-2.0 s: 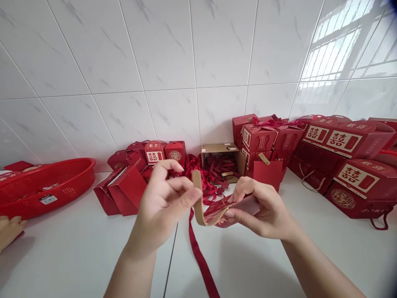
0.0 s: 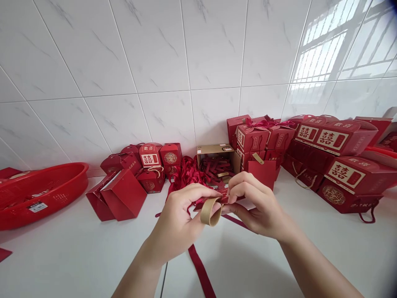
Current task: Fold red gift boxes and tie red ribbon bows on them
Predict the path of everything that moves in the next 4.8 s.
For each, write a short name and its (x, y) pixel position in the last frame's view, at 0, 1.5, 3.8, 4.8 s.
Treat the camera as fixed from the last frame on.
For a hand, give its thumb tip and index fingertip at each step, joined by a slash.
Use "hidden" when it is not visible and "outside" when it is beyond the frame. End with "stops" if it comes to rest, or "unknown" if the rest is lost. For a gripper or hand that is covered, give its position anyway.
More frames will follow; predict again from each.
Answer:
red floral gift pouch with gold strap: (222, 204) (231, 192) (286, 173) (283, 179)
red satin ribbon: (200, 269) (200, 269) (200, 269) (196, 199)
left hand: (218, 203)/(227, 198) (212, 203)/(217, 177) unknown
right hand: (224, 205)/(232, 208) (229, 194)/(238, 201) (271, 194)/(273, 183) (209, 178)/(205, 185)

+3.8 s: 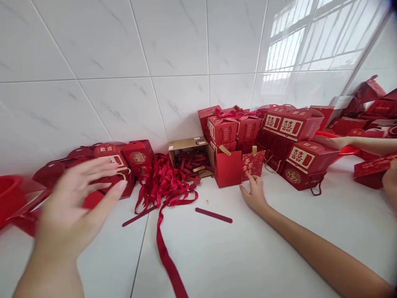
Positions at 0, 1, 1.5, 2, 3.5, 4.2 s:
red satin ribbon: (165, 255) (166, 205) (175, 208) (217, 193) (235, 226) (236, 232)
small red gift box with rope handle: (62, 171) (62, 171) (62, 171) (66, 173) (198, 243) (198, 239)
right hand: (242, 186)/(243, 175) (171, 182)/(168, 190) (244, 143)/(243, 146) (253, 135)/(243, 141) (213, 211)/(222, 215) (214, 219)/(223, 222)

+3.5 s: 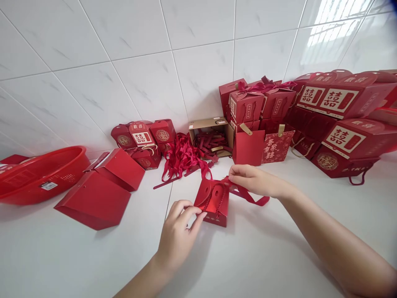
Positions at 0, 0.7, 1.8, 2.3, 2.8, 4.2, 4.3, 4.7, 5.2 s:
red satin ribbon: (248, 196) (248, 202) (253, 205) (236, 195) (237, 198) (222, 192) (211, 195) (213, 192) (217, 192)
left hand: (200, 213)/(201, 215) (215, 227)/(207, 222) (214, 188)/(217, 191) (206, 174)/(208, 165) (192, 190)/(193, 181) (190, 198)/(191, 191) (201, 199)/(200, 197) (192, 194)/(186, 203) (188, 196)/(187, 203)
right hand: (228, 179)/(236, 184) (228, 187)/(236, 190) (223, 189)/(231, 193) (216, 174)/(217, 184) (219, 163)/(221, 173) (226, 199)/(221, 185) (224, 199)/(222, 186) (231, 184)/(239, 195) (236, 188)/(241, 199)

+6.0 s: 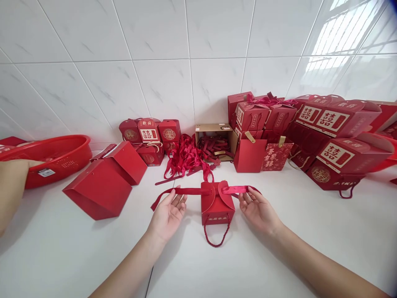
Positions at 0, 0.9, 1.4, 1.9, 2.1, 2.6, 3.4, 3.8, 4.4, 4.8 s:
red satin ribbon: (216, 190) (229, 182) (232, 176) (235, 172) (225, 138) (222, 169) (218, 189) (219, 195) (216, 198) (220, 200)
small red gift box with rope handle: (217, 204) (217, 204) (217, 204) (217, 204) (217, 204) (217, 204) (217, 204) (217, 204) (217, 204) (221, 213)
left hand: (177, 192)/(177, 191) (195, 136)/(193, 151) (198, 130)/(200, 141) (209, 135)/(210, 137) (226, 145)/(211, 136) (223, 165)/(222, 152) (165, 176)/(170, 174) (184, 195)/(185, 194) (195, 193)/(186, 207) (211, 198)/(214, 207)
right hand: (246, 188)/(249, 192) (250, 137)/(249, 146) (257, 126)/(256, 146) (255, 122)/(250, 140) (233, 132)/(234, 137) (232, 161)/(223, 166) (269, 189)/(274, 199) (261, 185)/(255, 184) (243, 202)/(258, 205) (235, 191)/(235, 199)

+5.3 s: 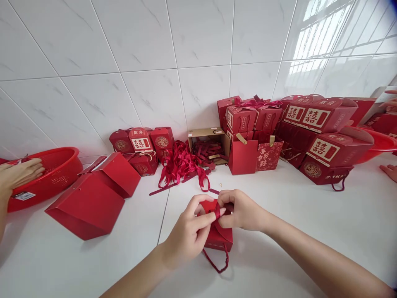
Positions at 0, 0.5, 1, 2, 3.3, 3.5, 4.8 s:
red satin ribbon: (218, 212) (212, 220) (208, 219) (250, 163) stops
small red gift box with rope handle: (217, 228) (212, 227) (208, 229) (250, 171) (252, 172) stops
left hand: (207, 217)/(224, 217) (185, 216)/(190, 223) (171, 220)/(188, 210) (241, 183)/(239, 164) (243, 186)/(241, 165) (236, 189)/(238, 169) (196, 226)/(203, 213)
right hand: (220, 222)/(226, 218) (240, 223)/(243, 224) (238, 228)/(244, 223) (255, 176)/(253, 172) (257, 178)/(255, 171) (262, 177)/(268, 162) (197, 200)/(194, 221)

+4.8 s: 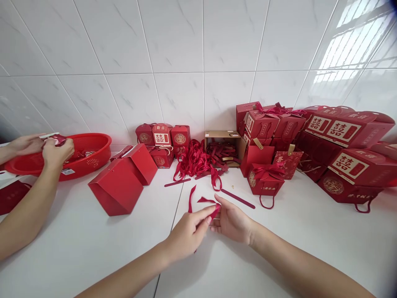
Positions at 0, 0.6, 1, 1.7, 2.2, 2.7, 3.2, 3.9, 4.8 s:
red satin ribbon: (208, 209) (189, 207) (199, 211) (197, 210) (189, 199) stops
dark red strap with gold pin: hidden hidden hidden hidden (204, 170) (207, 179) (207, 180) (206, 174) (258, 169)
plain red gift pouch: (116, 186) (116, 186) (116, 186) (116, 186) (116, 186) (116, 186) (116, 186) (116, 186) (191, 173)
left hand: (210, 218)/(217, 208) (184, 203)/(191, 195) (190, 207)/(198, 196) (188, 202)/(193, 190) (202, 165)/(201, 167) (204, 172)/(204, 176) (204, 174)/(203, 180) (207, 166)/(207, 179) (181, 162)/(179, 155)
right hand: (213, 195)/(209, 214) (220, 163)/(221, 162) (212, 146)/(214, 145) (204, 148)/(205, 147) (202, 173)/(203, 178) (208, 179)/(208, 174) (209, 182)/(208, 185) (219, 174)/(205, 182) (265, 172)/(262, 175)

